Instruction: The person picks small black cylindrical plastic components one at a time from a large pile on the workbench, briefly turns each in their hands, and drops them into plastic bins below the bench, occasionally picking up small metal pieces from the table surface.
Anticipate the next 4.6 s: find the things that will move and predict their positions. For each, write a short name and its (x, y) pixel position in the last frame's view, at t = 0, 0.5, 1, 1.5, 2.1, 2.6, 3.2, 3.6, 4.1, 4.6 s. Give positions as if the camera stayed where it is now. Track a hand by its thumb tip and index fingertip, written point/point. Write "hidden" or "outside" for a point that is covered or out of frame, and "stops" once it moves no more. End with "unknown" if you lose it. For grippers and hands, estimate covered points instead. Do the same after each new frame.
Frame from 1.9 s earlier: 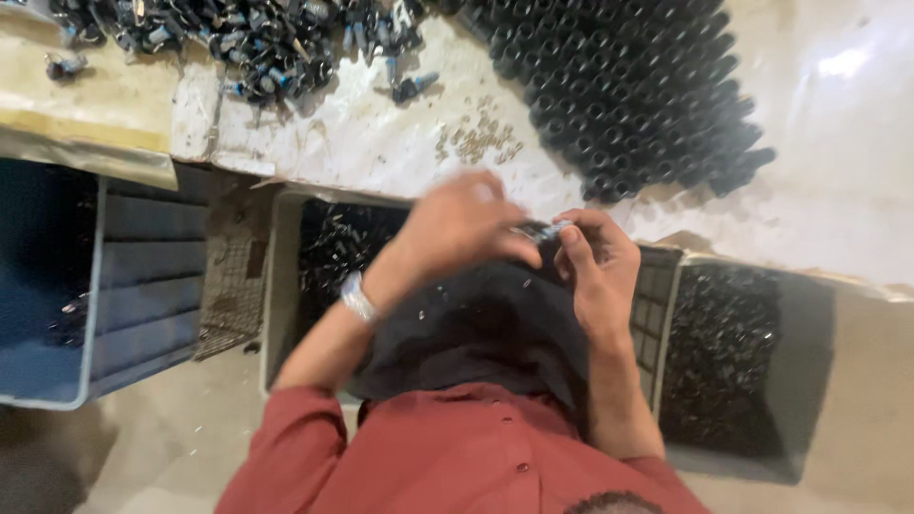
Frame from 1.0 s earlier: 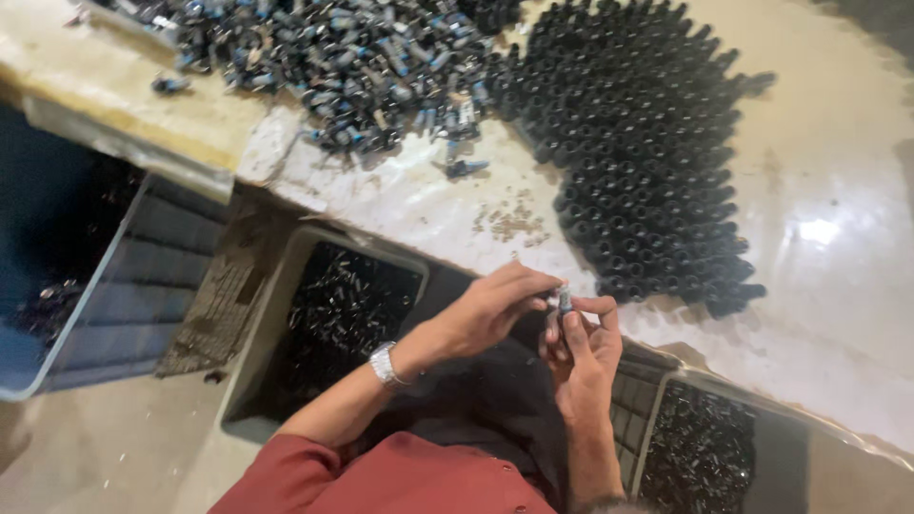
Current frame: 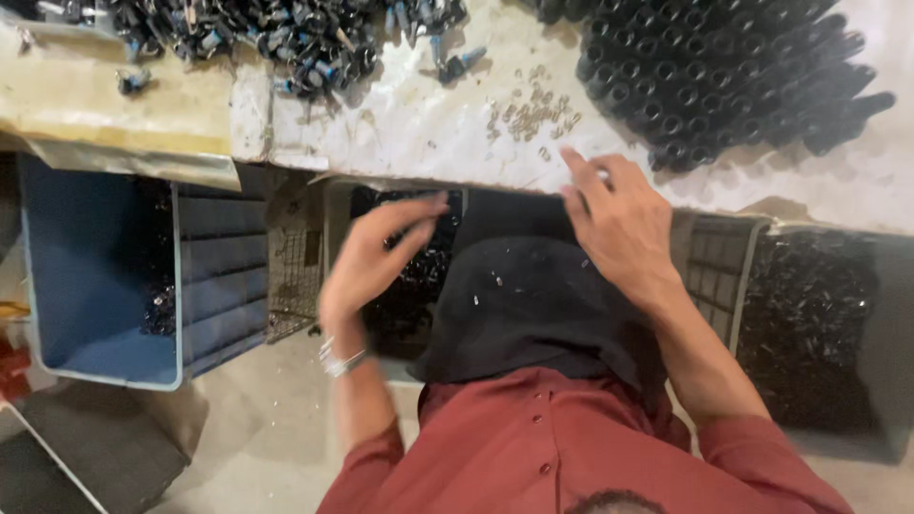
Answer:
grey and blue lock cylinder with keys: (457, 66) (470, 78) (564, 190) (575, 228) (626, 211) (571, 247) hidden hidden hidden hidden
black cylindrical housing: hidden hidden hidden hidden (572, 159) (570, 223) hidden hidden hidden hidden
grey and blue lock cylinder with keys: hidden hidden hidden hidden hidden hidden (410, 23) (434, 100) (501, 156) (499, 165)
left hand: (426, 227)/(433, 209) (476, 96)/(476, 72) (547, 199)/(564, 177) (560, 235)/(557, 231) (561, 169)/(585, 139) (547, 242)/(577, 193) (420, 42)/(435, 16) (447, 95)/(431, 82) (507, 172)/(500, 137) (500, 179)/(496, 150)
right hand: (565, 188)/(564, 149) (590, 167)/(592, 156) (578, 185)/(587, 179) (586, 237)/(579, 223) (633, 226)/(631, 203) (568, 233)/(566, 215) (576, 216)/(573, 199) (571, 194)/(567, 161) (576, 155)/(577, 141) (570, 208)/(566, 171)

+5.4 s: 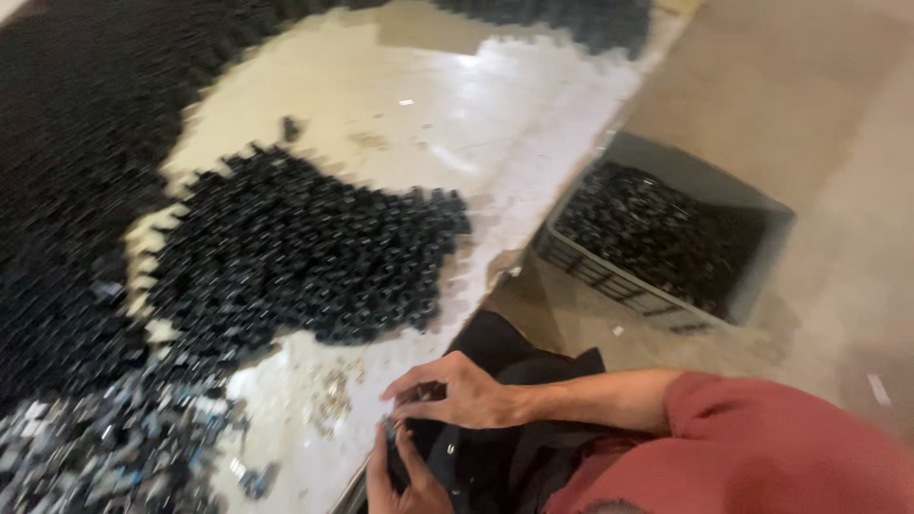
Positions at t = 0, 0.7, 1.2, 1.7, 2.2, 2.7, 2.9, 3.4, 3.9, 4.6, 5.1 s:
grey and blue lock cylinder with keys: (391, 427) (402, 421) (447, 369) (435, 351) (413, 398) hidden hidden hidden hidden hidden hidden
black cylindrical housing: hidden hidden hidden (299, 353) (414, 409) hidden hidden hidden hidden hidden hidden
grey and blue lock cylinder with keys: (257, 481) (257, 481) (257, 481) (257, 481) (257, 481) (257, 481) (257, 481) (365, 440) (418, 413) (443, 354) hidden
left hand: (404, 434)/(382, 427) (410, 414)/(399, 414) (294, 368)/(280, 365) (317, 344)/(291, 357) (407, 423)/(375, 389) outside/(365, 484) outside (349, 462)/(337, 443) (413, 442)/(392, 433) (348, 364)/(331, 373) (431, 424)/(431, 417)
right hand: (403, 417)/(392, 405) (416, 408)/(405, 405) (435, 359)/(433, 364) (441, 365)/(416, 342) (427, 390)/(422, 384) (400, 433)/(388, 430) (375, 408)/(345, 381) (394, 399)/(387, 396) (416, 421)/(403, 410) (450, 358)/(438, 347) (424, 427)/(418, 419)

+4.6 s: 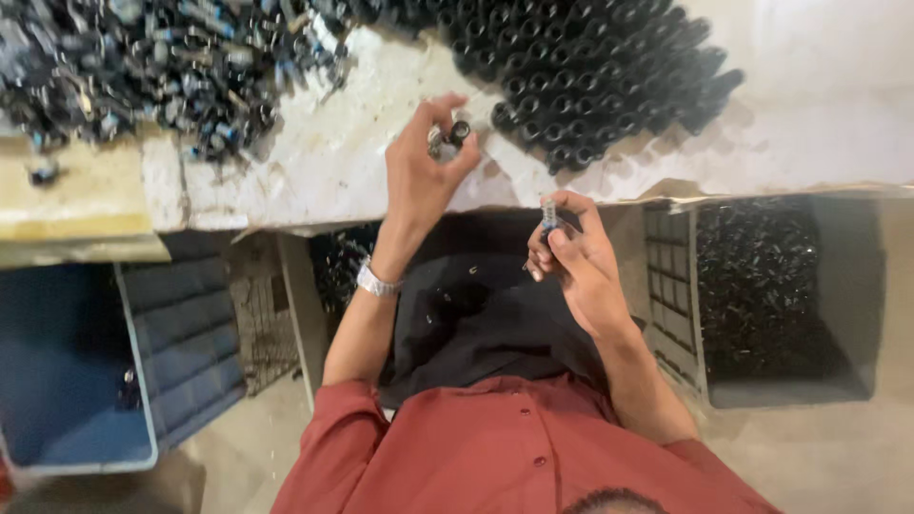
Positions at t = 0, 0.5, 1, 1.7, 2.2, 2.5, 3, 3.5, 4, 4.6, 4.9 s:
grey and blue lock cylinder with keys: hidden hidden hidden (297, 104) (423, 177) (463, 211) (521, 211) (583, 211) (529, 213) (463, 273) hidden
black cylindrical housing: hidden hidden hidden hidden hidden hidden hidden hidden (504, 211) (462, 244) hidden
left hand: (471, 140)/(452, 131) (484, 259)/(492, 256) (362, 245)/(367, 242) (310, 123)/(303, 113) (430, 201)/(423, 167) (464, 234)/(444, 205) (454, 245)/(455, 231) (453, 79)/(441, 53) (496, 223)/(488, 217) (441, 255)/(450, 241) (336, 233)/(337, 216)
right hand: (560, 234)/(557, 213) (487, 262)/(489, 251) (457, 227)/(462, 160) (482, 212)/(464, 195) (499, 203)/(495, 192) (485, 197)/(487, 188) (497, 206)/(489, 186) (588, 210)/(576, 194) (548, 218)/(545, 210) (465, 257)/(479, 242) (451, 187)/(467, 130)

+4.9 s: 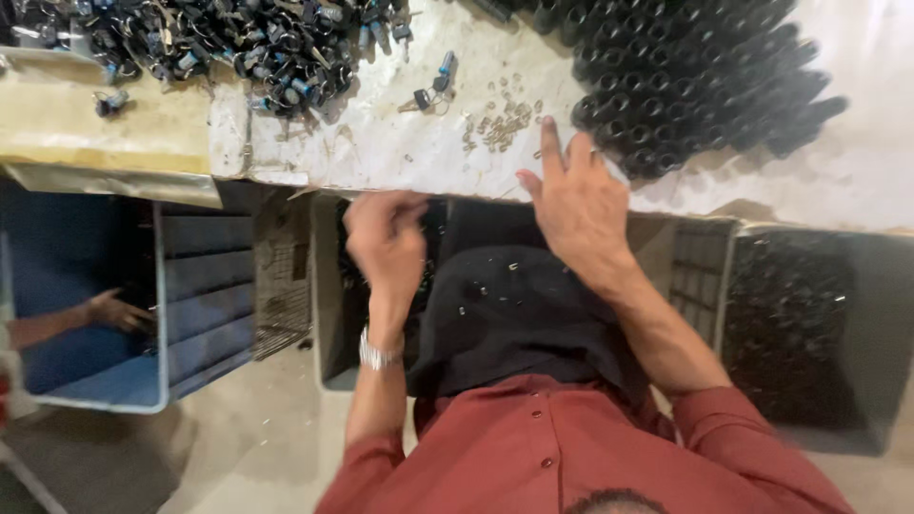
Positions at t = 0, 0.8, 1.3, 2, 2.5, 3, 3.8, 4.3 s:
grey and blue lock cylinder with keys: (441, 79) (517, 213) (542, 209) (636, 231) (624, 221) (627, 210) (571, 227) hidden
black cylindrical housing: hidden hidden hidden hidden outside (476, 51) (563, 221) hidden
left hand: (397, 208)/(402, 192) (526, 225)/(514, 211) (534, 231)/(540, 218) (489, 53)/(483, 39) (492, 12)/outside (496, 64)/(481, 43) (545, 239)/(578, 185) (403, 271)/(416, 255)
right hand: (521, 181)/(547, 127) (552, 212)/(542, 199) (558, 220)/(560, 212) (652, 217)/(636, 206) (635, 238)/(624, 201) (626, 231)/(620, 188) (578, 250)/(569, 234) (530, 227)/(536, 192)

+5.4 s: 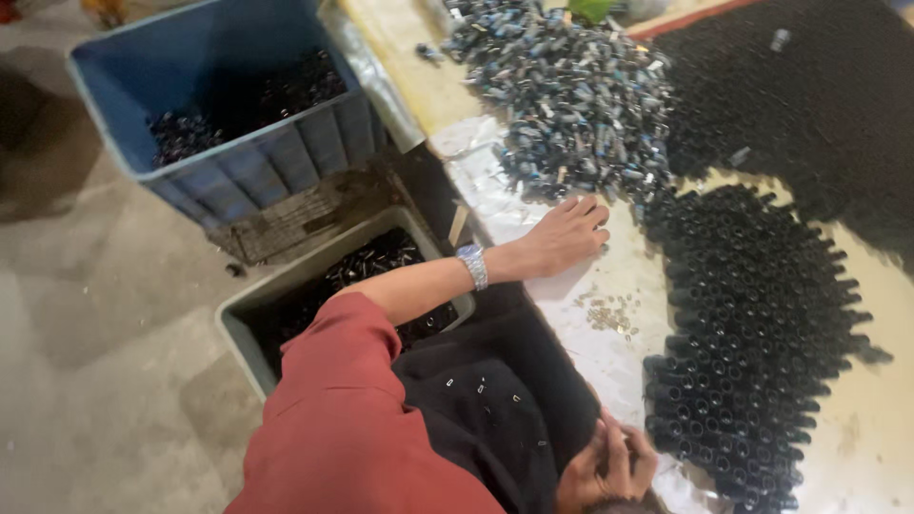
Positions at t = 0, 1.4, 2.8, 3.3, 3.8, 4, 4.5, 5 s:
grey and blue lock cylinder with keys: (601, 228) (597, 429) outside (594, 482) (563, 454) (551, 442) hidden hidden
left hand: (599, 260)/(594, 244) (587, 413)/(592, 416) (705, 341)/(722, 314) unknown
right hand: (603, 421)/(610, 410) (617, 452)/(636, 445) outside/(628, 513) outside/(642, 511) outside (604, 487)/(593, 469) (588, 363)/(635, 352) (633, 370)/(642, 349)

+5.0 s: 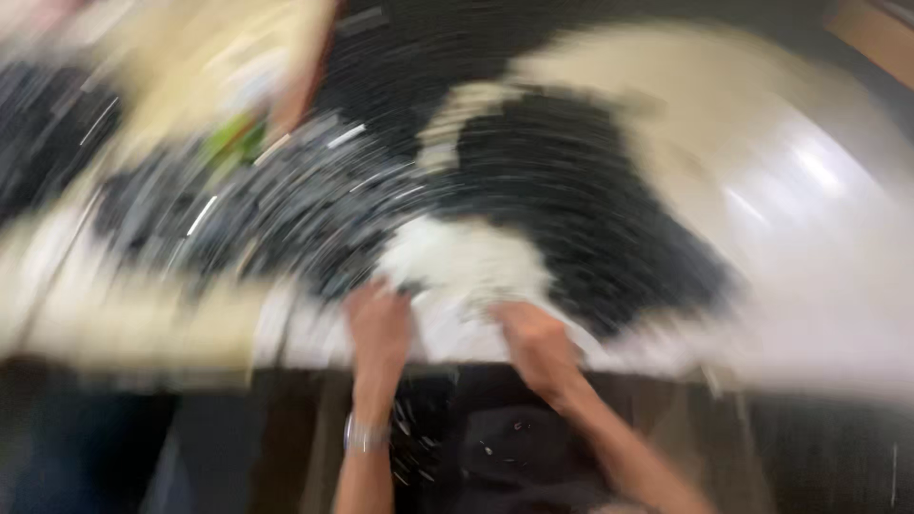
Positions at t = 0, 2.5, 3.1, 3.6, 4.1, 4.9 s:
grey and blue lock cylinder with keys: (406, 290) hidden (389, 322) (393, 322) (472, 350) (517, 372)

